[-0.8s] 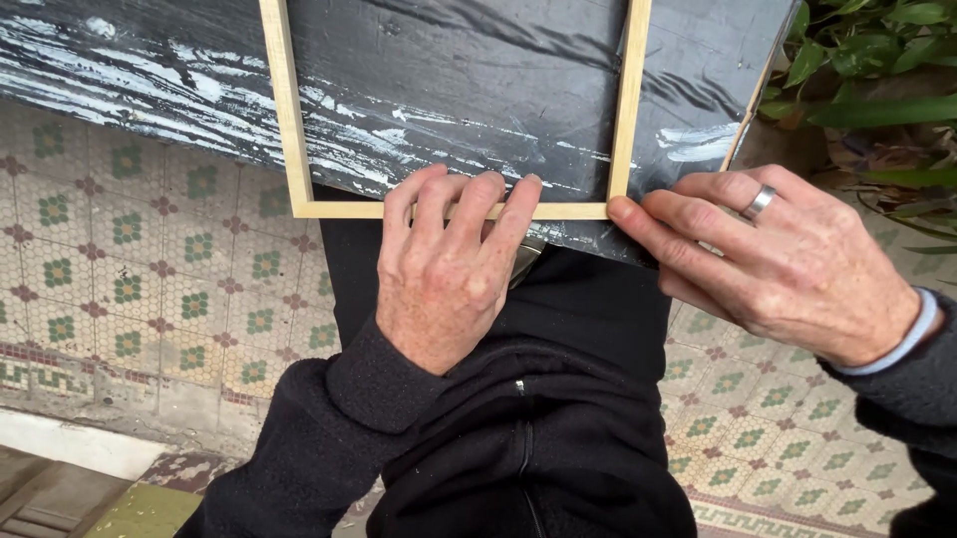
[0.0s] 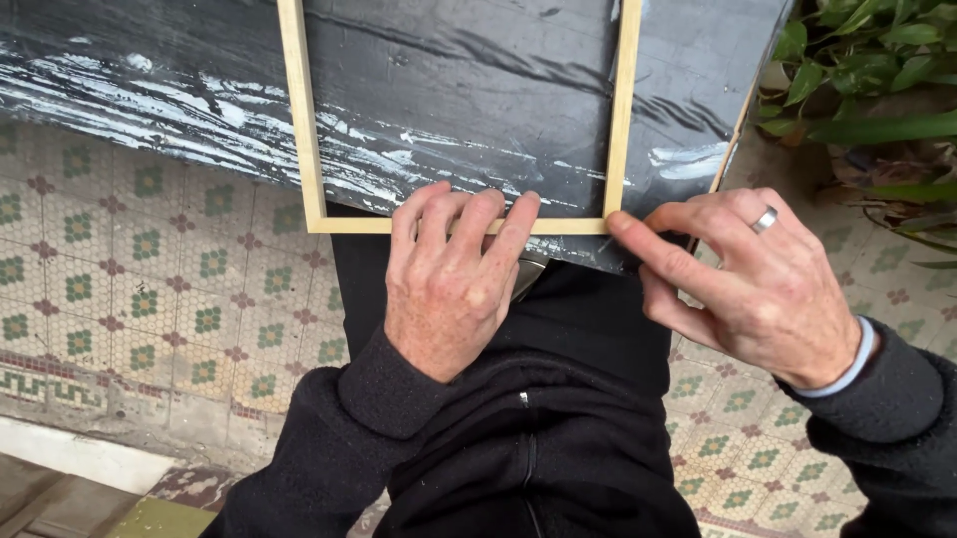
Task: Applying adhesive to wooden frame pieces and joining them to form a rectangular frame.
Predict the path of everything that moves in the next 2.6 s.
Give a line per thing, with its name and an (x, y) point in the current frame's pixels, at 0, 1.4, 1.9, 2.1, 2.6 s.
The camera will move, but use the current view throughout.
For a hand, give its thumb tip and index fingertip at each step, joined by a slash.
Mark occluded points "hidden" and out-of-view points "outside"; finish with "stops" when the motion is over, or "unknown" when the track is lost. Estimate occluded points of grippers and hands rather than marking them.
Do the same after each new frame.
light wooden rectangular frame: (462, 96) (467, 96) (469, 67) (481, 35) (535, 23)
left hand: (508, 240)/(531, 196) (514, 241)/(532, 197) (511, 251)/(536, 200) (523, 249)/(546, 192) (567, 301)/(601, 251)
right hand: (652, 267)/(616, 224) (662, 297)/(655, 261) (673, 310)/(664, 263) (706, 329)/(705, 212) (836, 343)/(773, 216)

